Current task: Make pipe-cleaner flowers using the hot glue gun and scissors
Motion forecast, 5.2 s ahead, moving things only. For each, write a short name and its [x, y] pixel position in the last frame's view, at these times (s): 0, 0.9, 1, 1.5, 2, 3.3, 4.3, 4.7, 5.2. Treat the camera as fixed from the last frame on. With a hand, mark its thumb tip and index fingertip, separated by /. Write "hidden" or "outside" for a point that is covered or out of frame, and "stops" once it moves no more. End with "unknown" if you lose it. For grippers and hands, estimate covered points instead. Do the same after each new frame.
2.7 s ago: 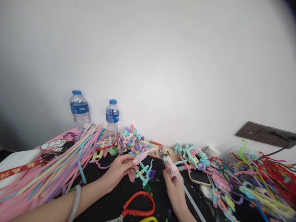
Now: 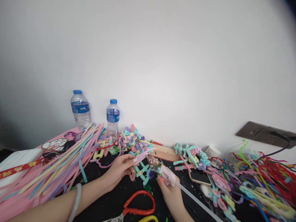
pale pink hot glue gun: [166, 174] [162, 177] [162, 176] [158, 168] [161, 168] stops
lavender pipe-cleaner petal: [141, 157] [140, 156] [139, 155] [143, 162] [146, 172] [147, 170] [142, 171] [145, 168] [144, 172]
left hand: [137, 159]/[137, 163] [137, 158]/[137, 160] [136, 157]/[136, 159] [139, 161]/[138, 164] [143, 170]/[140, 173] [140, 157]/[137, 163] [136, 169]/[130, 168] [135, 171]/[128, 170] [136, 168]/[130, 169]
right hand: [158, 175]/[157, 179] [157, 178]/[157, 181] [159, 175]/[158, 174] [166, 175]/[164, 160] [160, 175]/[154, 170] [162, 178]/[157, 173] [161, 176]/[153, 171] [161, 173]/[153, 169] [161, 176]/[154, 172]

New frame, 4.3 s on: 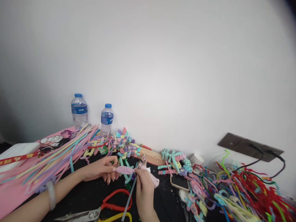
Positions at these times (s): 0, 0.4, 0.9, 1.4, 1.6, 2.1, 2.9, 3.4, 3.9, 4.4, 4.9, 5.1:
lavender pipe-cleaner petal: [124, 170] [127, 168] [126, 172] [122, 175] [121, 177] [122, 177] [120, 181] stops
left hand: [119, 168]/[115, 167] [118, 170]/[112, 169] [120, 168]/[114, 168] [121, 167]/[121, 166] [126, 166]/[124, 169] [126, 166]/[127, 168] [125, 179]/[128, 173] [124, 179]/[130, 172] [125, 176]/[130, 170] stops
right hand: [140, 176]/[133, 172] [141, 174]/[135, 169] [141, 176]/[135, 172] [137, 178]/[130, 174] [136, 179]/[129, 174] [137, 178]/[130, 174] [134, 177]/[130, 174] [135, 177]/[130, 174] [134, 179]/[130, 176] stops

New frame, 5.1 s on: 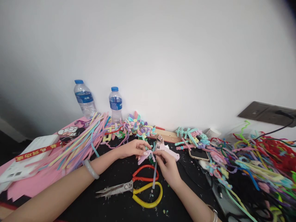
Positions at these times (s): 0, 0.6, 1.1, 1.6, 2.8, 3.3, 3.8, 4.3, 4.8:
left hand: [148, 154]/[151, 150] [148, 156]/[147, 153] [148, 157]/[145, 154] [148, 157]/[145, 155] [148, 159]/[147, 157] [148, 157]/[148, 156] [149, 155]/[148, 156] [148, 158]/[147, 158] [148, 159]/[147, 158]
right hand: [157, 156]/[152, 154] [155, 157]/[151, 158] [154, 158]/[150, 159] [154, 158]/[152, 158] [153, 159]/[148, 158] [153, 158]/[148, 156] [153, 158]/[149, 156] [151, 159]/[149, 158] [150, 161]/[148, 159]

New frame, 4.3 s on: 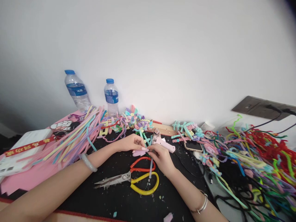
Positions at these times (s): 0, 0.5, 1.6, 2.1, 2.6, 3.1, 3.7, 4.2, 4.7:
lavender pipe-cleaner petal: [139, 153] [140, 153] [141, 151] [142, 152] [143, 151] [143, 151] [144, 148] [146, 147] [148, 144]
left hand: [146, 150]/[145, 150] [146, 151]/[145, 151] [146, 147]/[145, 150] [147, 148]/[141, 152] [147, 147]/[143, 152] [149, 147]/[144, 151] [146, 137]/[146, 147] [142, 134]/[142, 142] [135, 139]/[136, 134]
right hand: [149, 151]/[146, 150] [147, 153]/[146, 152] [149, 151]/[147, 150] [147, 154]/[146, 150] [148, 153]/[147, 150] [149, 152]/[147, 150] [149, 151]/[149, 152] [152, 149]/[151, 152] [154, 148]/[153, 149]

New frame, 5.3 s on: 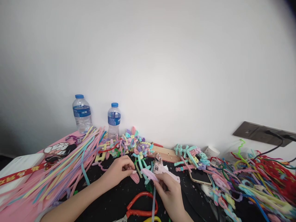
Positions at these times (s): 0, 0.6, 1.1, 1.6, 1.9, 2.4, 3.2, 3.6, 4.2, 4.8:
lavender pipe-cleaner petal: [149, 175] [147, 177] [149, 173] [147, 176] [148, 176] [146, 177] [150, 172] [149, 174] [140, 186] [141, 189]
pink pipe-cleaner petal: [135, 177] [144, 184] [146, 179] [142, 179] [142, 176] [142, 181] [134, 174] [138, 175] [136, 192] [135, 193]
left hand: [135, 170]/[134, 172] [142, 180]/[143, 176] [141, 179]/[141, 177] [142, 179]/[143, 168] [142, 184]/[143, 174] [142, 181]/[143, 172] [138, 165]/[139, 162] [142, 170]/[144, 170] [142, 175]/[148, 179] [143, 184]/[149, 184]
right hand: [155, 180]/[154, 181] [153, 183]/[151, 180] [156, 178]/[154, 178] [154, 179]/[152, 179] [153, 179]/[151, 178] [152, 181]/[151, 180] [156, 179]/[154, 177] [155, 179]/[154, 178] [150, 187]/[145, 183] [148, 191]/[145, 183]

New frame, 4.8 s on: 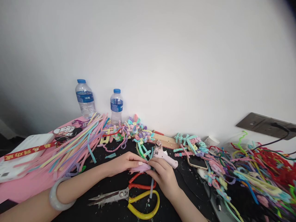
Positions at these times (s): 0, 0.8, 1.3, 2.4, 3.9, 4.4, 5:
lavender pipe-cleaner petal: [142, 168] [140, 167] [141, 169] [142, 167] [141, 152] [145, 162] [144, 161]
pink pipe-cleaner petal: [136, 171] hidden hidden hidden [138, 157] [140, 163] [133, 144]
left hand: [144, 164]/[149, 165] [142, 161]/[148, 163] [143, 167]/[150, 165] [143, 166]/[149, 154] [141, 153]/[145, 143] [143, 158]/[148, 157] [132, 140]/[135, 138]
right hand: [148, 170]/[146, 164] [148, 170]/[145, 167] [148, 170]/[144, 168] [160, 160]/[160, 169] [158, 160]/[155, 157] [152, 165]/[148, 165] [152, 163]/[148, 161]

